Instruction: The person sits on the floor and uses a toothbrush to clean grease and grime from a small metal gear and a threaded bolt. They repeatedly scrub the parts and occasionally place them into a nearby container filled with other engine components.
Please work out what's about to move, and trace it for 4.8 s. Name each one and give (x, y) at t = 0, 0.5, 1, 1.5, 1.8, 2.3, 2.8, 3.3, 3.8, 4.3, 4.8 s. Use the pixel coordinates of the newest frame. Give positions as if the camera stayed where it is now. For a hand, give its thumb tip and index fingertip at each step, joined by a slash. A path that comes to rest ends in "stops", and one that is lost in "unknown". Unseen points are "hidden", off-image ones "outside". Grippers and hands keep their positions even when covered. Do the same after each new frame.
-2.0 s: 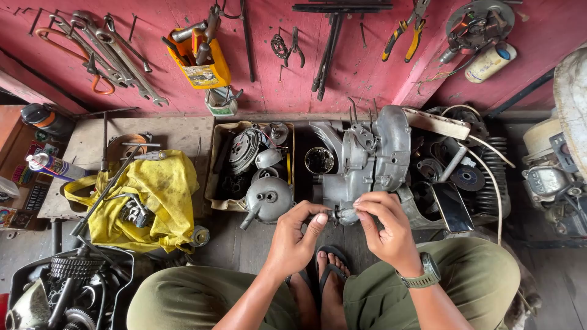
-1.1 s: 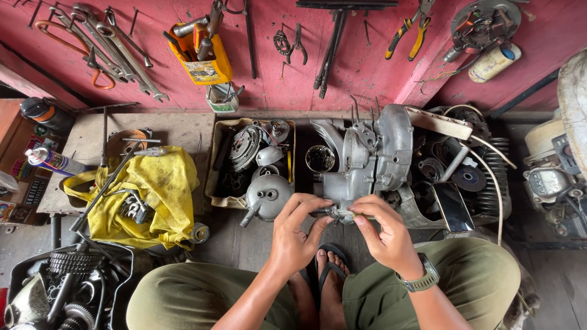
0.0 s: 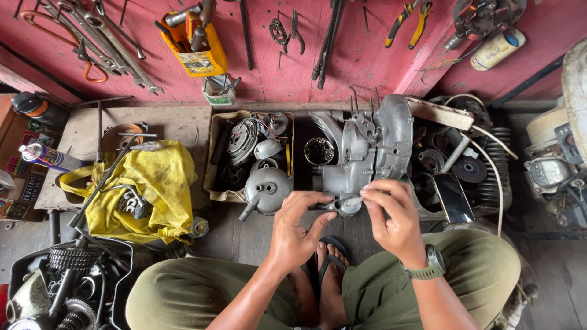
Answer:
green and white toothbrush: (367, 197) (366, 201) (373, 193) (360, 200) (364, 196) (360, 202) (365, 196) (365, 199) (361, 200) (362, 200) (376, 185)
dark threaded bolt: (325, 205) (326, 208) (325, 206) (322, 206) (323, 206) (323, 206) (322, 208) (324, 210) (316, 202) (318, 203) (284, 177)
left hand: (335, 212)/(331, 199) (336, 214)/(333, 201) (335, 213)/(332, 200) (335, 212)/(330, 199) (335, 212)/(330, 200) (331, 210)/(330, 197) (332, 213)/(333, 200) (330, 213)/(336, 203) (324, 205)/(323, 192) (323, 205)/(327, 194) (283, 183)/(285, 166)
right hand: (368, 197)/(363, 192) (363, 203)/(356, 199) (374, 193)/(367, 189) (363, 200)/(355, 195) (365, 199)/(359, 195) (361, 204)/(357, 199) (365, 197)/(360, 193) (366, 199)/(359, 196) (368, 199)/(358, 194) (366, 199)/(355, 194) (379, 193)/(376, 187)

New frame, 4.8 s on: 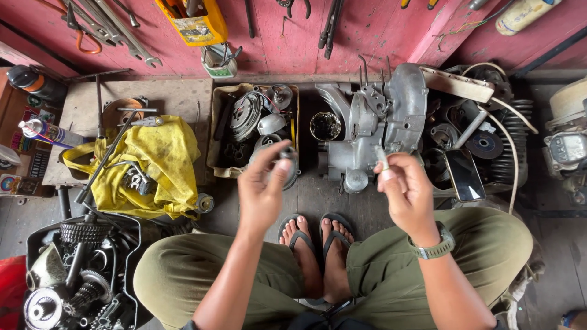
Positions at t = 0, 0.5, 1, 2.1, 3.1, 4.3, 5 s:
green and white toothbrush: (384, 163) (368, 186) (363, 184) (366, 161) (343, 168) (280, 157) (276, 153)
dark threaded bolt: (287, 156) (336, 197) (334, 186) (349, 161) (323, 167) (269, 153) (265, 149)
left hand: (286, 162)/(288, 143) (349, 202)/(342, 183) (331, 189)/(332, 178) (254, 154)/(259, 140) (280, 172)/(272, 154) (229, 145)/(225, 137) (212, 144)/(221, 134)
right hand: (387, 172)/(384, 165) (350, 195)/(347, 185) (345, 193)/(342, 180) (349, 169)/(352, 162) (327, 172)/(331, 157) (274, 161)/(276, 151) (265, 162)/(269, 141)

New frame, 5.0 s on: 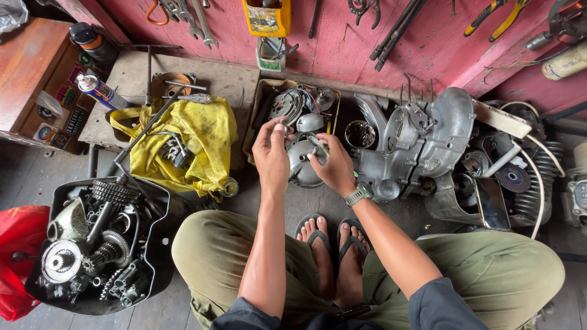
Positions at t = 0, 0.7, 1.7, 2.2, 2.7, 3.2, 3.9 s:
green and white toothbrush: (322, 148) (421, 174) (419, 180) (419, 182) (418, 187) stops
small metal gear: (285, 128) (378, 180) (393, 184) stops
left hand: (279, 126)/(288, 118) (374, 183)/(381, 166) (388, 193)/(392, 173) (389, 194)/(395, 174) stops
right hand: (310, 155)/(318, 136) (418, 175)/(416, 173) (419, 179)/(415, 173) (418, 181)/(416, 175) (418, 185)/(413, 178) (418, 184)/(415, 178) (416, 190)/(411, 182)

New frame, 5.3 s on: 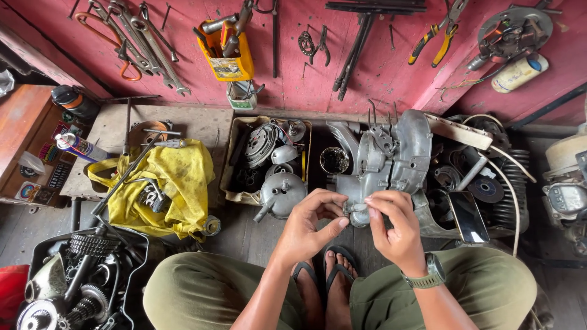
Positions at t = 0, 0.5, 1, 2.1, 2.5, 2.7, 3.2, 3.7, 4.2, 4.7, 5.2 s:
green and white toothbrush: (371, 204) (373, 204) (372, 207) (377, 204) (381, 218) (403, 240) outside outside outside (433, 296) (301, 166)
small metal gear: (347, 208) (346, 210) (347, 210) (348, 212) (356, 223) (367, 248) outside outside outside outside (256, 206)
left hand: (347, 220)/(347, 200) (347, 220)/(347, 201) (348, 222)/(348, 201) (349, 224)/(349, 204) (358, 236)/(357, 210) (369, 262)/(372, 237) outside outside outside outside (253, 217)/(267, 194)
right hand: (373, 209)/(367, 201) (378, 206)/(371, 200) (374, 211)/(367, 204) (381, 207)/(374, 201) (385, 217)/(376, 211) (405, 244)/(396, 237) outside outside outside (434, 300)/(425, 282) (293, 172)/(301, 173)

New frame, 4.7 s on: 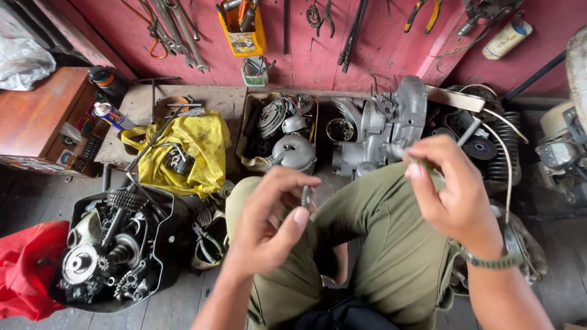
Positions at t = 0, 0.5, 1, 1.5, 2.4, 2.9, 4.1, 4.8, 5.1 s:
green and white toothbrush: (417, 162) (310, 127) (310, 127) (312, 122) (333, 161) (297, 157) (298, 156) (310, 147) (310, 144)
dark threaded bolt: hidden hidden hidden hidden (313, 138) (288, 152) (288, 151) (291, 143) (291, 141)
small metal gear: (306, 197) (279, 110) (253, 103) (257, 109) (263, 157) (265, 167) hidden hidden hidden
left hand: (303, 211)/(317, 184) (278, 115)/(287, 103) (252, 105)/(261, 100) (257, 113)/(262, 102) (257, 159)/(266, 145) (261, 168)/(267, 159) (234, 132)/(241, 140) (255, 146)/(253, 152) (254, 146)/(254, 153)
right hand: (418, 165)/(411, 154) (303, 132)/(310, 134) (301, 133)/(306, 128) (305, 129)/(308, 125) (312, 150)/(325, 156) (290, 158)/(296, 154) (287, 159)/(295, 158) (299, 149)/(300, 149) (298, 147)/(298, 146)

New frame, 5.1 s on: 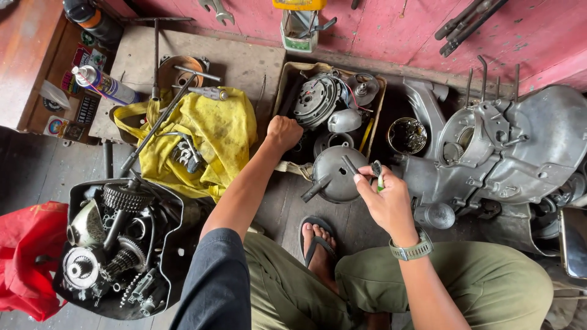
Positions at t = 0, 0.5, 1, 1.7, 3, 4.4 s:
green and white toothbrush: (379, 179) (379, 180) (380, 181) (385, 180) (391, 180) (394, 181)
left hand: (291, 130)/(289, 138) (288, 133)/(287, 143) (289, 131)/(288, 140) (288, 131)/(287, 141) (295, 138)/(295, 142) (302, 138)/(297, 144)
right hand: (361, 180)/(360, 175) (360, 180)/(359, 176) (361, 182)/(361, 177) (366, 179)/(365, 173) (371, 179)/(370, 173) (373, 180)/(371, 174)

